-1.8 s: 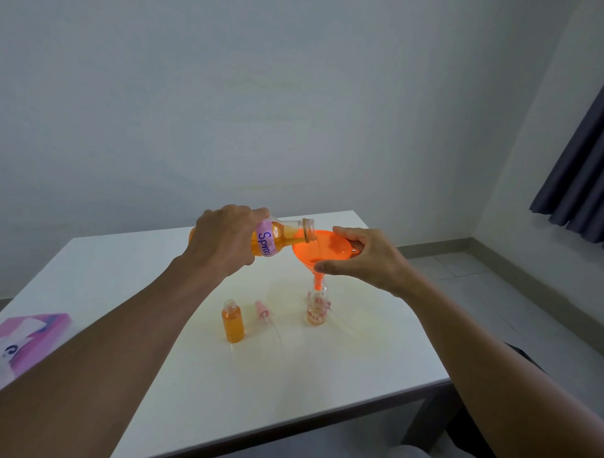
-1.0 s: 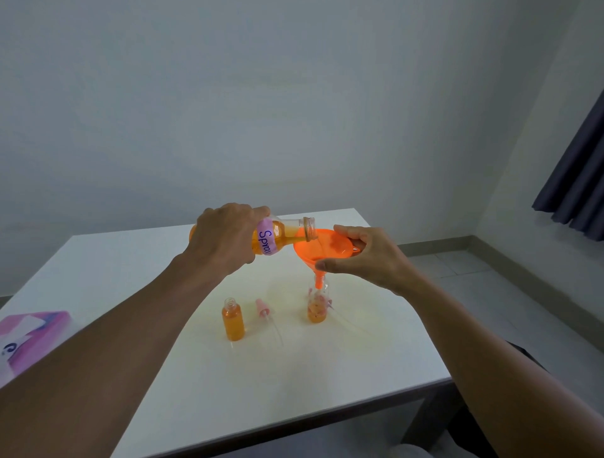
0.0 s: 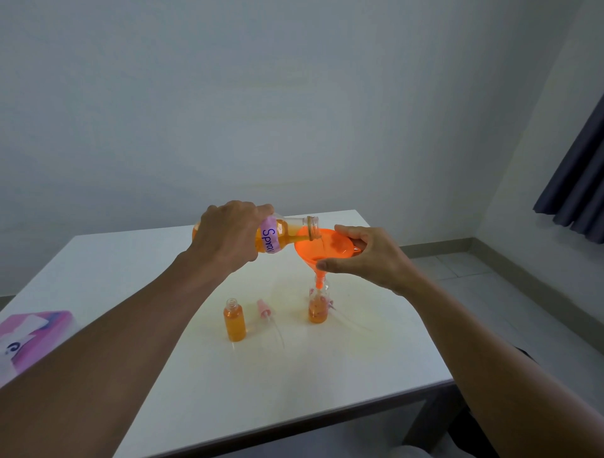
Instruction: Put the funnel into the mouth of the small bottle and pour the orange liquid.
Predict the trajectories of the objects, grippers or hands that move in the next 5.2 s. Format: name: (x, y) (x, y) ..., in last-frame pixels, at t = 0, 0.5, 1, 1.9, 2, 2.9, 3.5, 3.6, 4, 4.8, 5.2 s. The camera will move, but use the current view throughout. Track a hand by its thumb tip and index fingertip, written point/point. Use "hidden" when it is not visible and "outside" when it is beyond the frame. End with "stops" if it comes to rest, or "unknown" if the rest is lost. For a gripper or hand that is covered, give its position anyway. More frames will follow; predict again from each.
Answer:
large bottle labelled Spray: (261, 234) (260, 234) (257, 235) (254, 233) (254, 233) (254, 233) (253, 231) (252, 231) (254, 232) (257, 242) (251, 244)
left hand: (252, 242)/(267, 209) (249, 242)/(266, 207) (250, 242)/(265, 206) (244, 239)/(261, 204) (244, 240)/(261, 205) (242, 239)/(261, 206) (244, 238)/(261, 202) (245, 239)/(260, 202) (245, 242)/(262, 207) (261, 264)/(257, 222) (258, 265)/(248, 219)
right hand: (320, 265)/(337, 225) (319, 264)/(336, 224) (318, 263)/(335, 224) (317, 263)/(332, 224) (317, 262)/(332, 224) (316, 262)/(334, 223) (316, 261)/(334, 222) (315, 261)/(333, 221) (316, 259)/(335, 222) (316, 257)/(335, 221) (311, 256)/(335, 219)

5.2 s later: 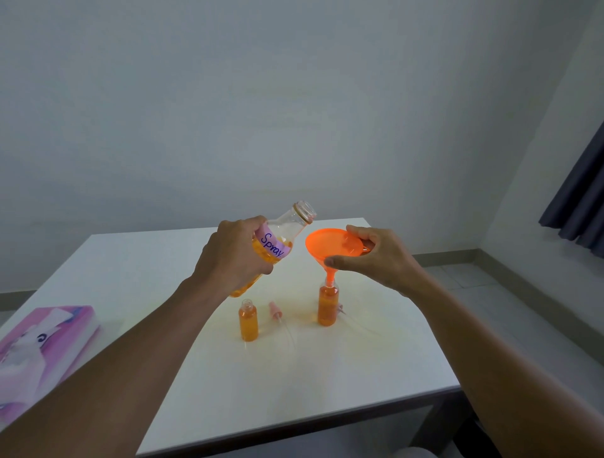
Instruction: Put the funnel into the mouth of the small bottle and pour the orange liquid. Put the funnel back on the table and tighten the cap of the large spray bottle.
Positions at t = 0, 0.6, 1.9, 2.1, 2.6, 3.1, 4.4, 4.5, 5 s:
large bottle labelled Spray: (268, 247) (256, 250) (120, 268) (119, 269) (123, 269) (124, 270) (131, 270) stops
orange plastic funnel: (333, 248) (333, 247) (172, 264) (170, 273) (176, 275) stops
gold screw cap: hidden hidden (178, 315) (178, 315) (178, 315) (178, 315) (112, 226) (114, 226) (107, 226)
left hand: (275, 267)/(265, 223) (265, 270)/(252, 228) (137, 268)/(103, 246) (138, 269)/(103, 248) (141, 271)/(106, 250) (140, 287)/(106, 270) (145, 289)/(121, 284) stops
right hand: (327, 260)/(347, 226) (328, 260)/(349, 223) (149, 252)/(192, 229) (148, 258)/(189, 230) (154, 262)/(192, 243) (170, 252)/(184, 236) (110, 225)/(100, 208) (124, 222)/(99, 213) (86, 224)/(121, 218)

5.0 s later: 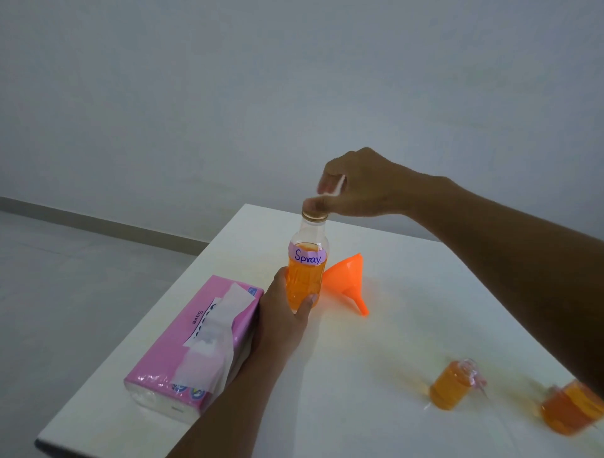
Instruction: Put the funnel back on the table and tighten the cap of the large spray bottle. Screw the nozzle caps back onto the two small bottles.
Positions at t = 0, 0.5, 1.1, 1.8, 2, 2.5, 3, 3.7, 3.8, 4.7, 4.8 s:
pink spray nozzle with tube: (479, 381) (479, 381) (479, 381) (479, 381) (479, 381) (479, 381) (479, 381) (541, 314) (526, 322) (508, 332) (496, 346)
left hand: (318, 292)/(290, 269) (317, 291)/(289, 269) (318, 289)/(292, 270) (321, 292)/(294, 274) (329, 299)/(286, 275) (357, 379)/(358, 348) (473, 407)/(443, 352) (478, 400)/(448, 364) stops
right hand: (304, 203)/(329, 203) (325, 211)/(301, 197) (320, 214)/(301, 203) (308, 212)/(324, 216) (363, 200)/(352, 187) (542, 304)/(497, 295) (458, 365)/(465, 351) (521, 310)/(518, 288) (509, 318)/(506, 297) (497, 334)/(489, 311) (489, 346)/(478, 325)

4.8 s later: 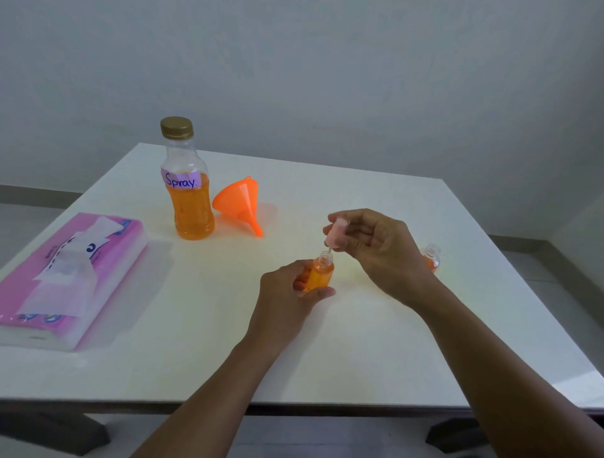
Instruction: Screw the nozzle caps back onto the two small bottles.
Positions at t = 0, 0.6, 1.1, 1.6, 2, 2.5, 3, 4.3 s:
pink spray nozzle with tube: (336, 234) (328, 250) (328, 251) (328, 251) (328, 251) (327, 253) (330, 250) (321, 252)
left hand: (336, 285)/(319, 263) (335, 286)/(322, 269) (334, 287)/(321, 269) (335, 286)/(319, 268) (336, 286)/(319, 269) (335, 286)/(320, 270) (335, 285)/(319, 268) (375, 324)/(376, 307)
right hand: (336, 237)/(331, 221) (319, 272)/(324, 238) (321, 270)/(324, 221) (330, 257)/(330, 207) (323, 260)/(317, 220) (319, 261)/(318, 225) (329, 255)/(320, 234) (449, 276)/(437, 261)

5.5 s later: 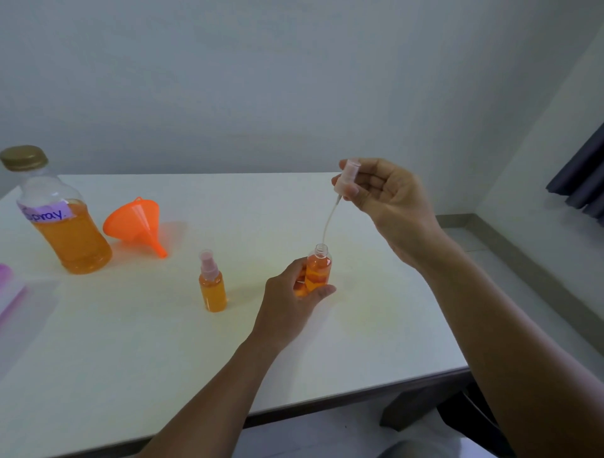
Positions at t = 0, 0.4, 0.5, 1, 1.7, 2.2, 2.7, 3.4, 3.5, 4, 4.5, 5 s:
taller small clear bottle: (317, 271) (317, 277) (311, 281) (304, 288) (303, 289) (304, 289) (301, 294) (307, 288) (311, 287) (336, 280) (348, 287) (354, 287)
pale pink spray nozzle with long tube: (346, 179) (332, 239) (330, 243) (326, 252) (325, 255) (326, 255) (328, 259) (327, 254) (331, 251) (351, 241) (344, 245) (351, 246)
left hand: (334, 285)/(318, 265) (326, 280)/(320, 257) (320, 285)/(311, 257) (311, 290)/(304, 264) (313, 294)/(306, 265) (314, 294)/(307, 265) (319, 300)/(306, 267) (325, 293)/(312, 265) (329, 290)/(315, 263) (361, 293)/(332, 261) (350, 229)/(358, 220) (324, 202)/(322, 203)
right hand: (344, 186)/(344, 169) (333, 245)/(323, 224) (333, 249)/(321, 228) (314, 262)/(316, 234) (326, 262)/(324, 224) (320, 263)/(325, 231) (324, 267)/(329, 235) (319, 259)/(318, 258) (322, 254)/(321, 241) (347, 264)/(342, 246) (339, 264)/(334, 247) (347, 262)/(342, 253)

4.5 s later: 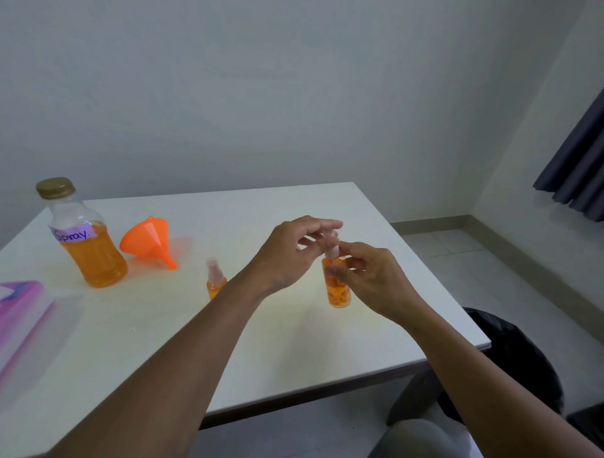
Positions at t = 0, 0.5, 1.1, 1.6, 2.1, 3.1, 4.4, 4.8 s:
taller small clear bottle: (336, 281) (343, 283) (356, 281) (356, 273) (367, 273) (345, 257) (330, 280) (333, 278)
pale pink spray nozzle with long tube: (331, 246) (339, 248) (353, 235) (353, 224) (363, 226) (338, 234) (308, 261) (311, 262)
small clear nozzle cover: (331, 235) hidden hidden hidden hidden hidden hidden (301, 254)
left hand: (335, 232)/(342, 223) (311, 210)/(310, 211) (275, 299)/(277, 291) (278, 308)/(281, 299) (278, 308)/(281, 300) (278, 308)/(280, 300) (281, 238)/(282, 237) (304, 247)/(301, 244)
right hand: (329, 264)/(324, 249) (336, 262)/(332, 254) (341, 245)/(352, 219) (346, 235)/(351, 211) (347, 238)/(361, 212) (328, 256)/(332, 220) (308, 291)/(314, 255) (310, 289)/(317, 252)

